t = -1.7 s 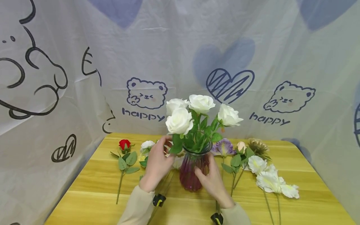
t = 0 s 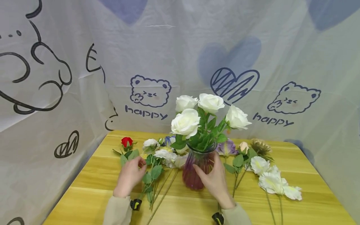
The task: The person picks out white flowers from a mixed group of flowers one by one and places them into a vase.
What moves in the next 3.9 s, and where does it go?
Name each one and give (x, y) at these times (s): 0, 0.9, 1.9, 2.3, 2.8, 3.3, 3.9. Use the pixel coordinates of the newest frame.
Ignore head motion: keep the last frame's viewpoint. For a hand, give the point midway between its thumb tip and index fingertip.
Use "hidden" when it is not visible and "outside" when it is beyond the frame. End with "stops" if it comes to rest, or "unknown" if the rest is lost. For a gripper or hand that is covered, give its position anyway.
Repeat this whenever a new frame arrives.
white peony stem with two blooms and a bud: (158, 156) (158, 155) (159, 149) (159, 150) (160, 150) (160, 149) (154, 134)
left hand: (147, 163) (147, 177) (154, 169) (148, 174) (150, 187) (151, 190) (147, 177)

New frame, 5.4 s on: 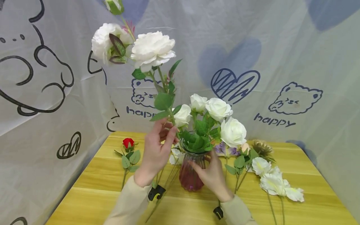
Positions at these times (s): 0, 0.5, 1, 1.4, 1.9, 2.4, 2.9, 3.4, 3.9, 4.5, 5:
white peony stem with two blooms and a bud: (143, 61) (175, 70) (201, 82) (204, 96) (204, 117) (193, 124) (184, 117) (191, 115) (186, 123) (173, 125) (193, 117)
left hand: (175, 124) (197, 126) (200, 133) (200, 136) (198, 140) (195, 142) (198, 130) (200, 134) (198, 137) (190, 136) (198, 136)

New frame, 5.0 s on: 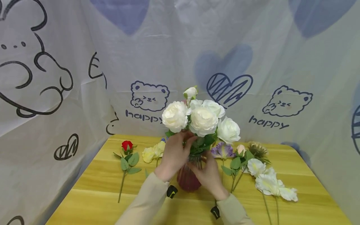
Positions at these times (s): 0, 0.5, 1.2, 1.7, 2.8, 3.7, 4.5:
purple ribbed glass vase: (191, 171) (191, 170) (192, 169) (192, 168) (192, 168) (205, 170) (205, 170)
white peony stem with two blooms and a bud: (190, 119) (188, 121) (179, 125) stops
left hand: (194, 136) (192, 136) (179, 144) (155, 158) (168, 178) (169, 171) (171, 165)
right hand: (192, 152) (192, 152) (196, 156) (206, 164) (193, 161) (204, 160) (205, 163)

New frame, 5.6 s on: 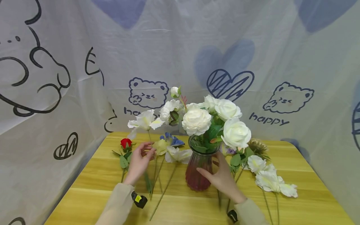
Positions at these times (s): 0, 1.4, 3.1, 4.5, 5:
white iris with yellow streaks: (145, 122) (131, 115) (201, 113) (205, 141) (207, 148)
left hand: (155, 144) (159, 136) (198, 130) (199, 140) (199, 144)

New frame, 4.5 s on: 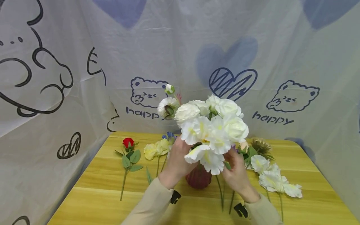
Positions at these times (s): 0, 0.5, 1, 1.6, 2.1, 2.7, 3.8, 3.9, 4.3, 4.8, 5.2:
white iris with yellow streaks: (207, 141) (209, 148) (223, 147) stops
white iris with yellow streaks: (178, 154) (178, 154) (178, 154) (178, 154) (178, 154) (178, 153) (141, 124) (135, 125) (126, 123) (127, 105) (127, 94)
left hand: (201, 140) (201, 144) (174, 156) (174, 171) (176, 173) (176, 171) (155, 146) (152, 146) (148, 146) (157, 132) (163, 121)
right hand: (213, 149) (215, 154) (217, 160) (206, 173) (205, 168) (199, 158) (207, 158) (206, 159) (210, 159) (217, 161) (216, 160)

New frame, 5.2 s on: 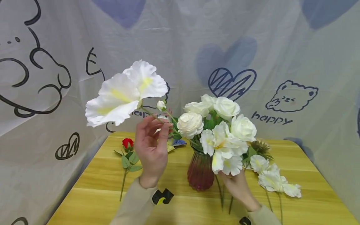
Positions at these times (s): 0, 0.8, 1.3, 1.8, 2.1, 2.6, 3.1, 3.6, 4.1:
white iris with yellow streaks: (127, 94) (156, 97) (173, 101) (183, 110) (186, 111) (188, 111) (174, 95) (184, 97) (194, 109)
left hand: (163, 122) (180, 125) (188, 127) (194, 134) (195, 136) (196, 136) (191, 125) (193, 125) (198, 133)

